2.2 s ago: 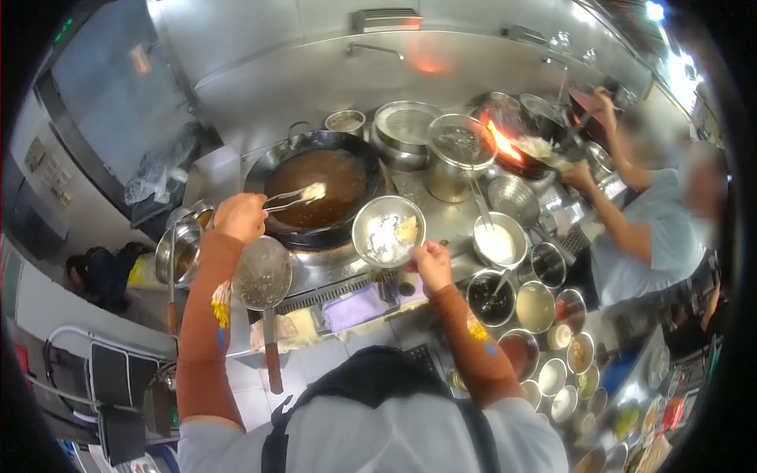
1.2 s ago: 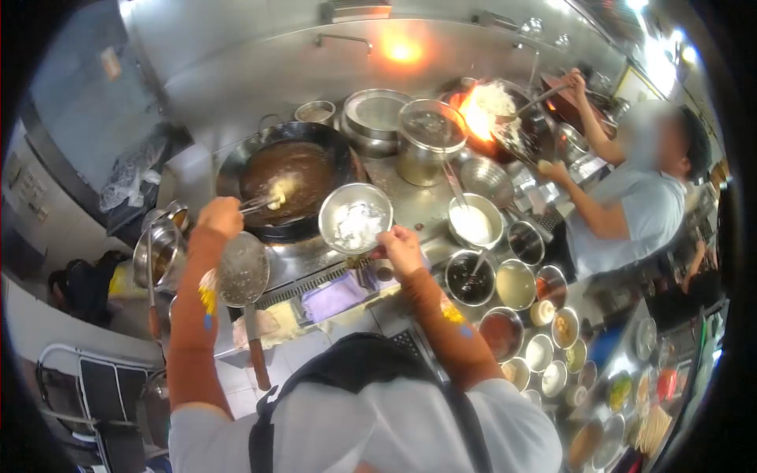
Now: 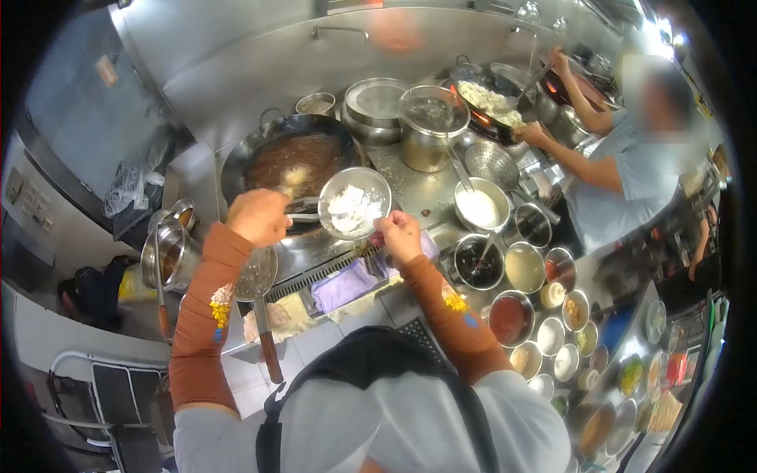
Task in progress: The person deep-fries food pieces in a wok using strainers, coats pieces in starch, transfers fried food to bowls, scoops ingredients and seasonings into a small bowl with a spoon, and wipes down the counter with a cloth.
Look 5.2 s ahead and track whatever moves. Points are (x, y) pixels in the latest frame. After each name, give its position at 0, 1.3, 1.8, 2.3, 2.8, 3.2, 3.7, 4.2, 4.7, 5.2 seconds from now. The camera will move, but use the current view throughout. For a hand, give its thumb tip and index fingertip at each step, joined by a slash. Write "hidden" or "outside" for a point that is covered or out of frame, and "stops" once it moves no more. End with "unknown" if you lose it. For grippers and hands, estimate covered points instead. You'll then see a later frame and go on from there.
metal tongs: (303, 209) (268, 183) (301, 197) (306, 214) (317, 200) (325, 215) (305, 212) (313, 212) (313, 194) (324, 198)
small steel bowl of white starch: (355, 203) (376, 204) (341, 199) (326, 210) (346, 208) (341, 211) (332, 207) (337, 204) (345, 201) (352, 199)
white starch-coated food piece: (351, 207) (283, 183) hidden hidden hidden hidden hidden hidden hidden hidden
white starch-coated food piece: hidden hidden hidden hidden (356, 206) (354, 215) (336, 213) (341, 212) (345, 197) (355, 197)
left hand: (286, 219)/(281, 212) (249, 191)/(246, 186) (282, 200)/(277, 189) (280, 221)/(277, 216) (292, 207)/(293, 195) (305, 222)/(302, 216) (289, 219)/(287, 213) (292, 219)/(291, 214) (291, 205)/(290, 198) (300, 208)/(299, 204)
right hand: (378, 221)/(382, 226) (400, 222)/(396, 226) (379, 215)/(376, 219) (362, 221)/(365, 225) (372, 220)/(372, 223) (370, 223)/(368, 226) (361, 221)/(366, 225) (366, 220)/(372, 225) (370, 219)/(376, 225) (375, 219)/(378, 223)

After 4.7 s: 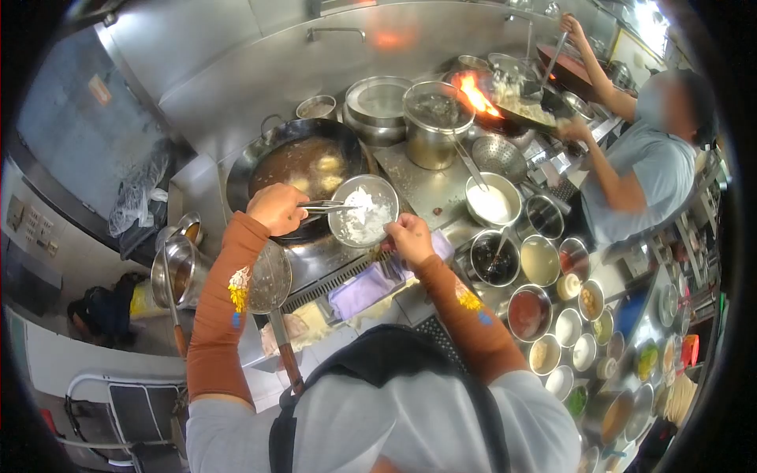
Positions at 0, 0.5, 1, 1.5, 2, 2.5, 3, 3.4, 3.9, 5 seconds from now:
metal tongs: (328, 206) (339, 209) (280, 182) (219, 270) (211, 338) stops
small steel bowl of white starch: (363, 212) (369, 208) (389, 217) (403, 251) (383, 298) (426, 398) outside outside outside outside
wooden-handled mesh strainer: (263, 276) (263, 276) (263, 276) (263, 276) (263, 276) (263, 276) (252, 290) (240, 261) (245, 279) (258, 274)
white starch-coated food piece: (360, 205) (369, 204) (299, 182) hidden hidden hidden hidden hidden hidden hidden
left hand: (305, 217)/(303, 209) (314, 219)/(312, 214) (262, 192)/(263, 188) (226, 289)/(234, 293) (204, 339)/(214, 335) (276, 365)/(295, 372) (292, 375)/(287, 376) (273, 360)/(260, 347) (275, 367)/(274, 360) (363, 314)/(364, 316)
right hand: (386, 226)/(392, 231) (391, 225)/(394, 228) (411, 233)/(408, 236) (438, 262)/(435, 260) (430, 306)/(427, 305) (439, 386)/(435, 383) outside outside outside outside

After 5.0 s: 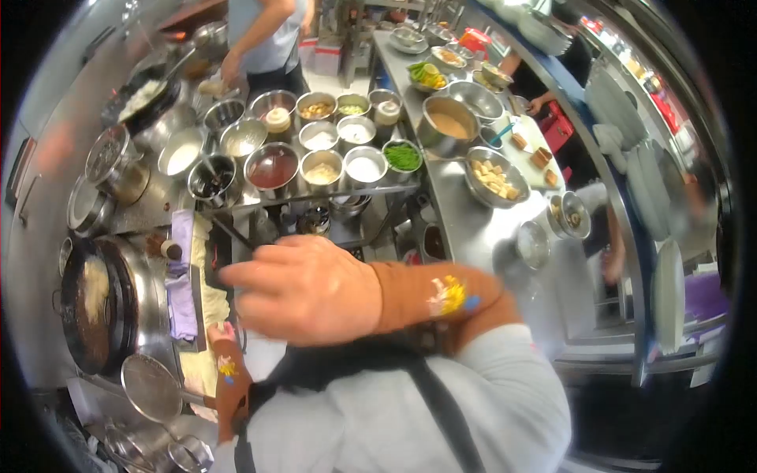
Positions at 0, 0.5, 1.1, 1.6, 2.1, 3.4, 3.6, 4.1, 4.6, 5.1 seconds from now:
wooden-handled mesh strainer: (151, 389) (151, 389) (151, 389) (151, 389) (152, 389) (147, 412) (151, 405) (156, 394) (150, 391) (152, 388)
metal-handled mesh strainer: (108, 153) (108, 153) (108, 153) (108, 153) (86, 166) (138, 389) (72, 347) (61, 276) (68, 266) (102, 152)
left hand: (213, 320)/(220, 321) (224, 304)/(231, 302) (208, 320)/(212, 314) (220, 323)/(223, 324) (203, 401)/(197, 409) (199, 404)/(191, 411) (207, 407)/(200, 409) (221, 402)/(214, 401) (176, 386)/(167, 393) (163, 300)/(153, 296)
right hand: (266, 325)/(263, 307) (173, 266)/(175, 256) (215, 311)/(218, 308) (150, 203)/(152, 216) (106, 184)/(104, 183) (171, 305)/(154, 312) (134, 286)/(120, 288) (106, 252)/(96, 251) (119, 234)/(107, 231) (133, 149)/(130, 153)

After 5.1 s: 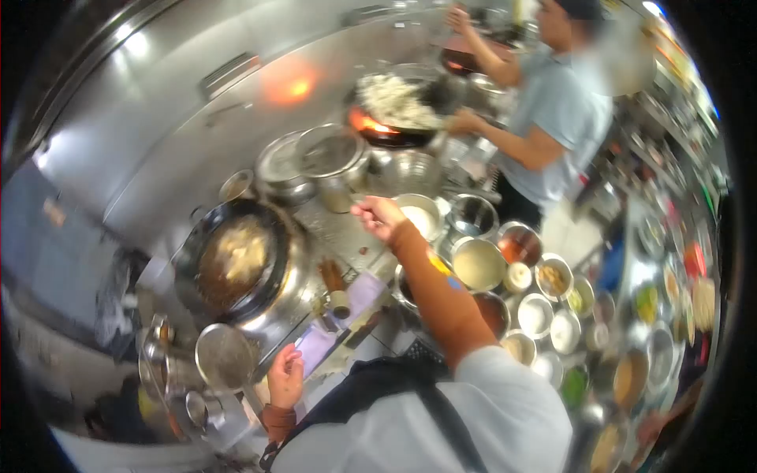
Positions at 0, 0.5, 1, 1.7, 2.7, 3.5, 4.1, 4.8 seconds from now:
small steel bowl of mushrooms: hidden hidden hidden hidden (500, 351) (548, 332) (543, 346) (535, 340)
small metal seasoning spoon: hidden hidden hidden hidden (546, 330) (587, 349) (577, 338) (557, 323)
left hand: (300, 364)/(292, 348) (362, 386)/(371, 371) (460, 472)/(476, 465) outside (445, 345)/(439, 351) (492, 333)/(487, 338) (488, 348)/(481, 352) (484, 342)/(479, 348)
right hand: (363, 201)/(358, 199) (451, 375)/(444, 374) outside unknown

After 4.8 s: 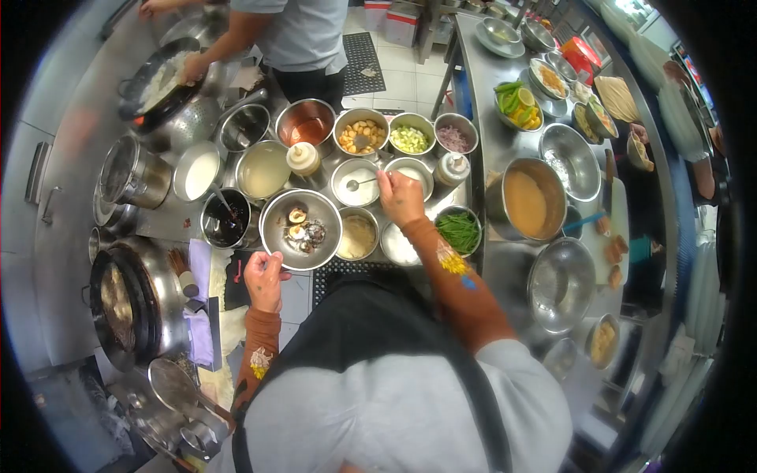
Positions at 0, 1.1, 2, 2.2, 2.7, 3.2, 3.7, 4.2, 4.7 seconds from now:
small steel bowl of mushrooms: (300, 229) (285, 235) (293, 248) (285, 248) (270, 260) (273, 254) (281, 258) (279, 260) (282, 254)
small metal seasoning spoon: (362, 183) (360, 220) (379, 228) (354, 243) stops
left hand: (277, 252)/(276, 261) (267, 257)/(265, 265) (276, 268)/(273, 275) (269, 268)/(268, 276) (261, 280)/(261, 287) (259, 276)/(259, 284) stops
right hand: (381, 174)/(387, 185) (377, 202)/(386, 211) (390, 212)/(396, 220) (378, 208)/(395, 206) (383, 143)/(378, 149) (386, 141)/(384, 143) (365, 155)/(368, 159) (362, 152)/(363, 157) (362, 158)/(366, 161)

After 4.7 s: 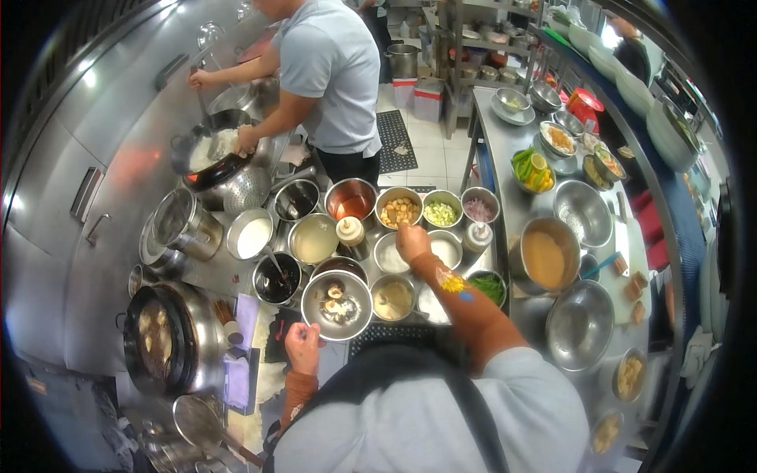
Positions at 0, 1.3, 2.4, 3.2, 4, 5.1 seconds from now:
small steel bowl of mushrooms: (336, 305) (342, 303) (355, 275) (325, 308) (347, 294) (637, 394)
left hand: (315, 325)/(311, 332) (320, 323)/(317, 330) (334, 294)/(333, 302) (307, 329)/(304, 336) (323, 310)/(317, 315) (438, 435)/(440, 431)
right hand: (401, 231)/(404, 234) (413, 215)/(410, 219) (418, 260)/(414, 250) (431, 209)/(435, 205) (397, 245)/(395, 235) (618, 410)/(616, 407)

